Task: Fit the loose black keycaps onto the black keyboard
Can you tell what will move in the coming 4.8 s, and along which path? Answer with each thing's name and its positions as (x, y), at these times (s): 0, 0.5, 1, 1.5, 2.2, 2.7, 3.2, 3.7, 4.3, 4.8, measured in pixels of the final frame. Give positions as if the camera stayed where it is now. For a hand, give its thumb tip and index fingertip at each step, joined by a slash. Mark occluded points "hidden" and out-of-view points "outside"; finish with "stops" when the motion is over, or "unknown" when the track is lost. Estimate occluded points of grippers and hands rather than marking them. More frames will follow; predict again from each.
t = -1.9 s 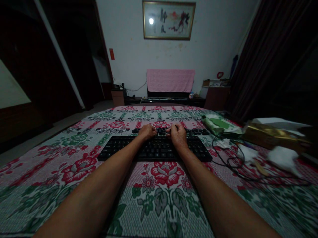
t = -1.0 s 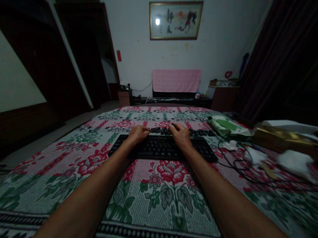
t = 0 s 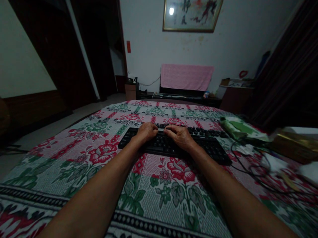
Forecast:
small black-handled screwdriver: (164, 130) (170, 129) (177, 125) (177, 125) (187, 125) stops
black keycap: hidden hidden (170, 131) (167, 133) (160, 129) (167, 128) stops
left hand: (157, 130)/(158, 130) (157, 131)/(158, 131) (167, 136)/(169, 133) (166, 135)/(168, 137) (159, 131)/(162, 129) (166, 130)/(168, 128) (166, 129)/(167, 130) (166, 131)/(167, 130) (166, 131)/(168, 129) (165, 124)/(166, 123)
right hand: (166, 130)/(163, 131) (169, 127)/(168, 126) (175, 122)/(173, 124) (177, 122)/(175, 125) (185, 124)/(182, 127) stops

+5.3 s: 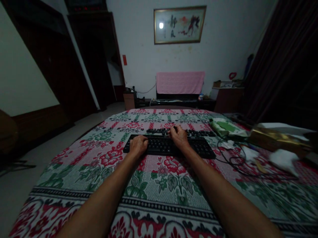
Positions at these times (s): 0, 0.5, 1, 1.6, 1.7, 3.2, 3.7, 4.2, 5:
small black-handled screwdriver: (174, 129) (174, 138) (173, 139) (172, 140) (173, 141) (172, 139) (171, 140) (175, 135) (163, 135)
right hand: (172, 127)/(170, 129) (171, 135)/(171, 137) (170, 136)/(170, 137) (170, 138)/(171, 137) (170, 138)/(171, 137) (170, 137)/(170, 137) (170, 138)/(171, 137) (171, 134)/(172, 133) (160, 134)/(160, 134)

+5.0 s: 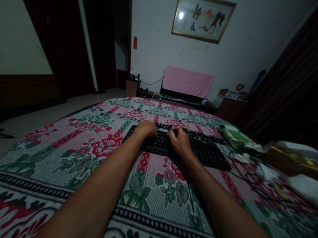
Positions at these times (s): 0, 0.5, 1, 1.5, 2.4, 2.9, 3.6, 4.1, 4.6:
small black-handled screwdriver: (174, 132) (167, 132) (174, 131) (177, 132) (181, 127) (197, 129) (195, 131) stops
black keycap: hidden hidden hidden hidden (172, 129) (163, 128) (165, 128) (168, 129) (168, 130)
left hand: (156, 135)/(153, 130) (155, 135)/(153, 130) (155, 135)/(153, 130) (154, 134)/(152, 130) (170, 133)/(169, 135) (163, 129)/(164, 128) (165, 131)/(167, 129) stops
right hand: (172, 131)/(170, 131) (166, 133)/(166, 130) (172, 130)/(172, 129) (174, 131)/(171, 132) (179, 126)/(179, 126) (194, 126)/(194, 125) (192, 129)/(191, 129) stops

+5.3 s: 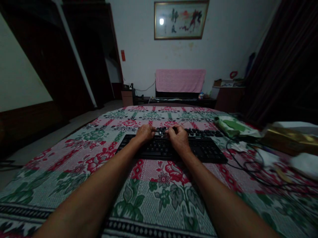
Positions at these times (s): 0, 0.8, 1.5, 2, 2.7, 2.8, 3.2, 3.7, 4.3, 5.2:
small black-handled screwdriver: (173, 130) (160, 134) (163, 132) (159, 133) (153, 130) (151, 131) (162, 127) (159, 126) (174, 126) (173, 127)
left hand: (153, 133)/(156, 131) (150, 136)/(153, 134) (150, 137)/(152, 134) (149, 138)/(153, 135) (148, 137)/(152, 137) (149, 137)/(151, 138) (149, 139)/(154, 136) (153, 136)/(155, 136) (150, 133)/(154, 130) (156, 134)/(158, 130)
right hand: (170, 128)/(169, 129) (157, 134)/(157, 133) (161, 131)/(161, 131) (157, 134)/(156, 132) (153, 132)/(154, 130) (151, 133)/(152, 130) (159, 126)/(158, 126) (155, 126)/(155, 124) (171, 124)/(170, 124) (170, 126)/(169, 126)

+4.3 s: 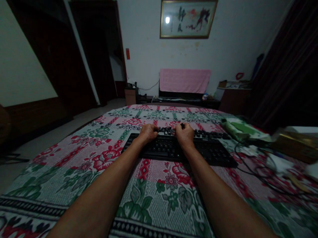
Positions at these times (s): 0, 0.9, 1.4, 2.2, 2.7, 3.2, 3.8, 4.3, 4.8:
small black-handled screwdriver: (181, 126) (181, 128) (180, 128) (165, 130) (160, 131) (158, 132) (166, 131) (152, 132) (161, 131)
left hand: (156, 133)/(160, 130) (162, 134)/(164, 130) (162, 134)/(164, 130) (149, 134)/(151, 132) (148, 135)/(151, 133) (148, 136)/(152, 134) (148, 137)/(152, 134) (149, 138)/(153, 137) (150, 141)/(154, 137)
right hand: (178, 124)/(177, 124) (177, 126)/(176, 126) (177, 126)/(176, 126) (162, 129)/(161, 129) (158, 131)/(158, 130) (158, 133)/(157, 130) (163, 130)/(162, 131) (153, 136)/(152, 133) (159, 132)/(159, 129)

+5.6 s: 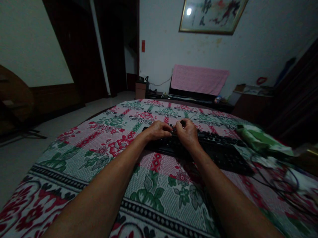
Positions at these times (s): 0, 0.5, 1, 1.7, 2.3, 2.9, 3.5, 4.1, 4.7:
small black-handled screwdriver: (181, 124) (181, 125) (190, 120) (193, 127) (192, 127) (193, 126) (202, 143) (202, 146) (203, 145)
left hand: (170, 135)/(173, 131) (168, 130)/(170, 132) (164, 132)/(167, 131) (170, 131)/(170, 130) (171, 130)/(172, 127) (170, 126)/(171, 123) (166, 142)/(165, 138) (164, 142)/(164, 137) (168, 146)/(164, 138)
right hand: (178, 122)/(177, 122) (178, 123)/(178, 122) (186, 118)/(184, 118) (191, 125)/(189, 125) (190, 125)/(187, 125) (189, 124)/(187, 124) (199, 138)/(197, 137) (198, 142)/(197, 141) (198, 141)/(197, 140)

